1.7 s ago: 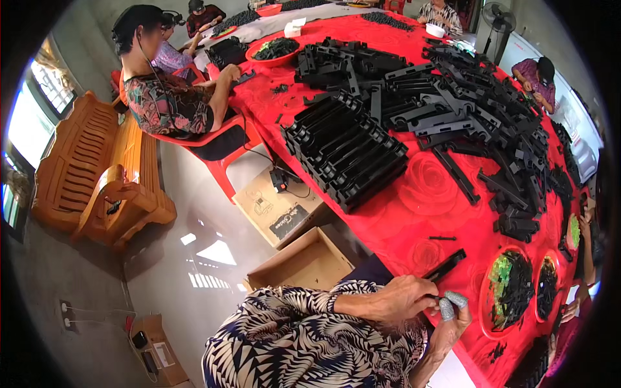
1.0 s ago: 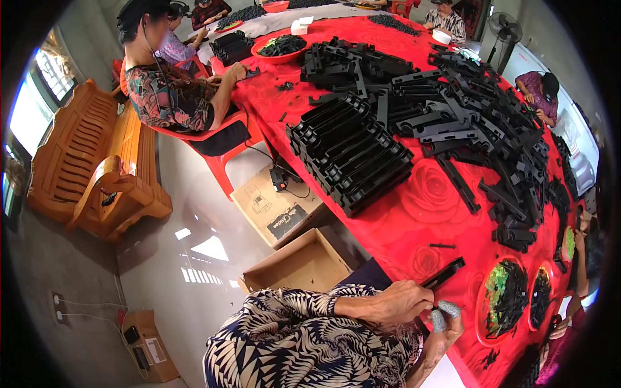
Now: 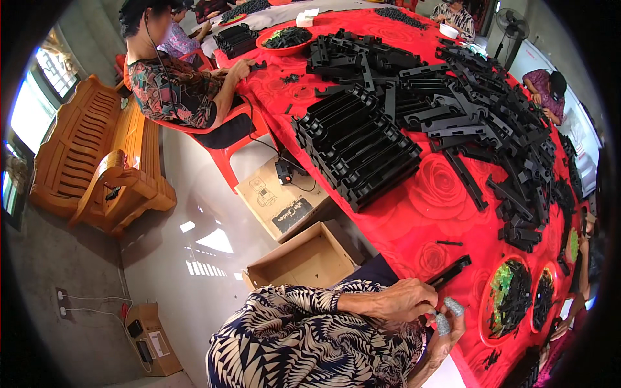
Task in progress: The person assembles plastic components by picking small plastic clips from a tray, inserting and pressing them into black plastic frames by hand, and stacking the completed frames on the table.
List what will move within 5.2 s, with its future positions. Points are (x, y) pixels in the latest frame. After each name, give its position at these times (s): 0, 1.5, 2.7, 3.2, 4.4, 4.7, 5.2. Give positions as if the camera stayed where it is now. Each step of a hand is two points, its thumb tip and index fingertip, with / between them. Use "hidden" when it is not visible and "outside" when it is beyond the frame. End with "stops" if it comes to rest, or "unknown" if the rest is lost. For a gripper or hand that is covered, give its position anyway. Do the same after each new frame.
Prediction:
long black plastic frame: (443, 276) (446, 280) (438, 279) (434, 281) (418, 287) stops
small black plastic clip: (436, 311) (437, 319) hidden (441, 290) (409, 293) stops
left hand: (429, 309)/(427, 307) (429, 316)/(427, 314) (416, 284)/(413, 275) (408, 294)/(408, 283) (395, 294)/(397, 291) stops
right hand: (438, 317)/(449, 300) (446, 324)/(448, 309) (436, 319)/(451, 303) (451, 296)/(454, 287) (426, 300)/(421, 292) (422, 298)/(423, 289) (420, 299)/(430, 277)

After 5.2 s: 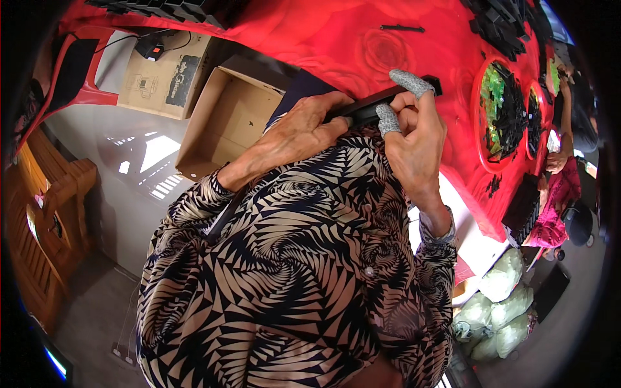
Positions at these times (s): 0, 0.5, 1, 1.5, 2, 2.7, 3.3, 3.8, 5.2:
long black plastic frame: (376, 100) (381, 102) (378, 101) (381, 100) (386, 99) (390, 103) (358, 135) (357, 135) (356, 140)
small black plastic clip: (365, 114) (370, 116) (368, 114) (360, 118) (375, 113) (397, 107) hidden hidden hidden
left hand: (346, 124)/(349, 114) (354, 122)/(350, 109) (358, 118)/(352, 113) (352, 119)/(351, 110) (356, 113)/(353, 109) (355, 112)/(347, 117) (345, 144)/(337, 122) stops
right hand: (386, 121)/(390, 84) (388, 120)/(398, 82) (385, 127)/(395, 90) (378, 128)/(385, 96) (376, 128)/(386, 95) (423, 104)/(444, 88) (392, 160)/(391, 140) (385, 158)/(381, 138) (383, 159)/(383, 142)

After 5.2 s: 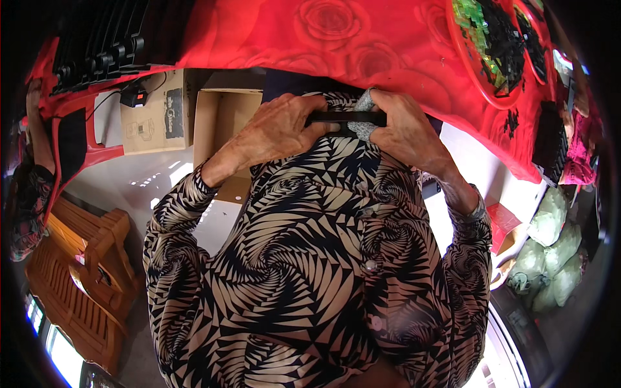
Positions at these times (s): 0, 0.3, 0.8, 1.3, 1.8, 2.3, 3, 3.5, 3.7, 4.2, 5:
long black plastic frame: (342, 116) (342, 117) (341, 118) (339, 120) (383, 51) (368, 42) (346, 50) (355, 56) (361, 76) (315, 36) (317, 36)
left hand: (333, 127)/(318, 107) (327, 129)/(321, 111) (326, 131)/(321, 114) (320, 130)/(321, 117) (308, 50)/outside outside (369, 12)/(354, 15) (381, 36)/(366, 1) (387, 46)/(370, 10) outside outside
right hand: (376, 127)/(371, 110) (377, 128)/(370, 109) (373, 130)/(374, 115) (367, 132)/(368, 115) (419, 86)/(427, 82) (396, 79)/(406, 67) (342, 65)/(335, 68) (350, 79)/(337, 64) (349, 97)/(338, 59) (343, 77)/(344, 40) (335, 92)/(365, 44)

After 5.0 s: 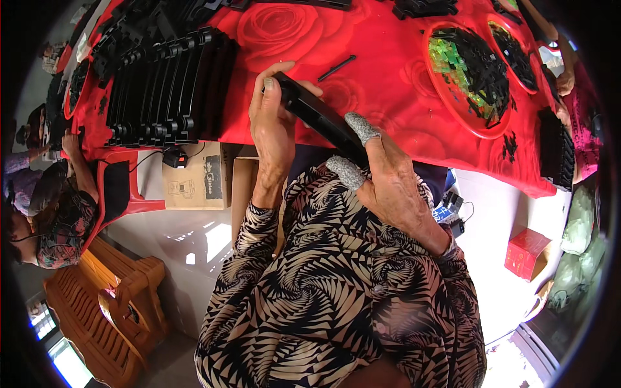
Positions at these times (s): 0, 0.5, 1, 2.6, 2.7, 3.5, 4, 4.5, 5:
long black plastic frame: (323, 119) (328, 125) (323, 134) (325, 106) (327, 104) (319, 110) (343, 130) (352, 149) (395, 116)
left hand: (264, 79)/(292, 65) (305, 86)/(314, 73) (312, 95)/(312, 85) (346, 69)/(349, 65) (346, 63)/(353, 63) (339, 69)/(346, 71) (343, 77)/(352, 78) (362, 84)/(358, 76) (368, 165)/(355, 123)
right hand: (342, 161)/(358, 120) (360, 161)/(354, 133) (354, 170)/(348, 139) (345, 166)/(344, 126) (346, 166)/(345, 128) (339, 163)/(333, 134) (353, 167)/(350, 147) (360, 163)/(351, 135) (383, 132)/(413, 102)

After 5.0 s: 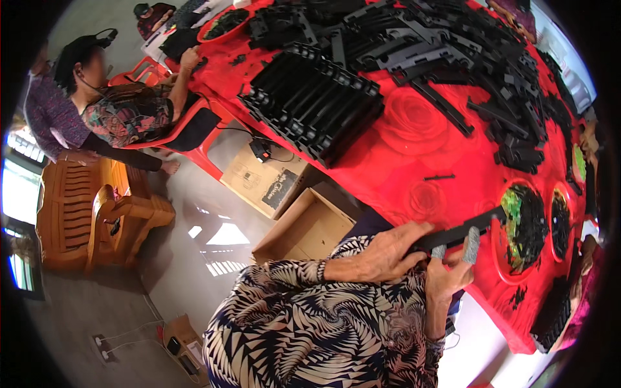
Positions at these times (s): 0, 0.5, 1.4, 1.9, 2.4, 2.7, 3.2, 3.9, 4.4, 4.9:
long black plastic frame: (454, 234) (436, 199) (420, 155) (299, 76) (291, 84) stops
long black plastic frame: (443, 107) (443, 107) (443, 107) (443, 107) (443, 107) (443, 107) (443, 107) (442, 106) (452, 136) (446, 204)
left hand: (421, 257)/(431, 224) (406, 220)/(403, 212) (382, 181)/(377, 165) (281, 110)/(266, 103) (276, 116)/(262, 112) (274, 115)/(257, 110) (270, 116)/(252, 112) (458, 127)/(458, 115) (447, 141)/(464, 140) (421, 210)/(447, 212)
right hand: (441, 241)/(474, 230) (452, 242)/(477, 226) (457, 238)/(462, 229) (457, 237)/(460, 229) (457, 238)/(459, 230) (457, 237)/(460, 229) (456, 238)/(459, 230) (447, 237)/(453, 228) (445, 239)/(451, 228) (455, 240)/(463, 226)

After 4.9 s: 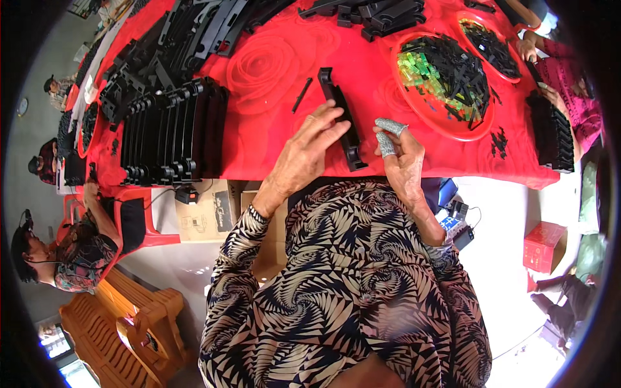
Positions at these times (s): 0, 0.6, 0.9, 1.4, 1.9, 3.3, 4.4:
long black plastic frame: (343, 118) (341, 119) (341, 117) (355, 108) (342, 168) stops
left hand: (323, 143)/(346, 126) (322, 130)/(325, 119) (319, 129)/(323, 118) (302, 121)/(315, 113) (331, 172)/(340, 161) (326, 178)/(346, 183) (324, 177)/(342, 180)
right hand: (383, 141)/(380, 123) (384, 141)/(378, 128) (354, 152)/(370, 122) (376, 147)/(381, 106) (369, 145)/(339, 123) (431, 121)/(436, 106) (437, 107)/(421, 89)

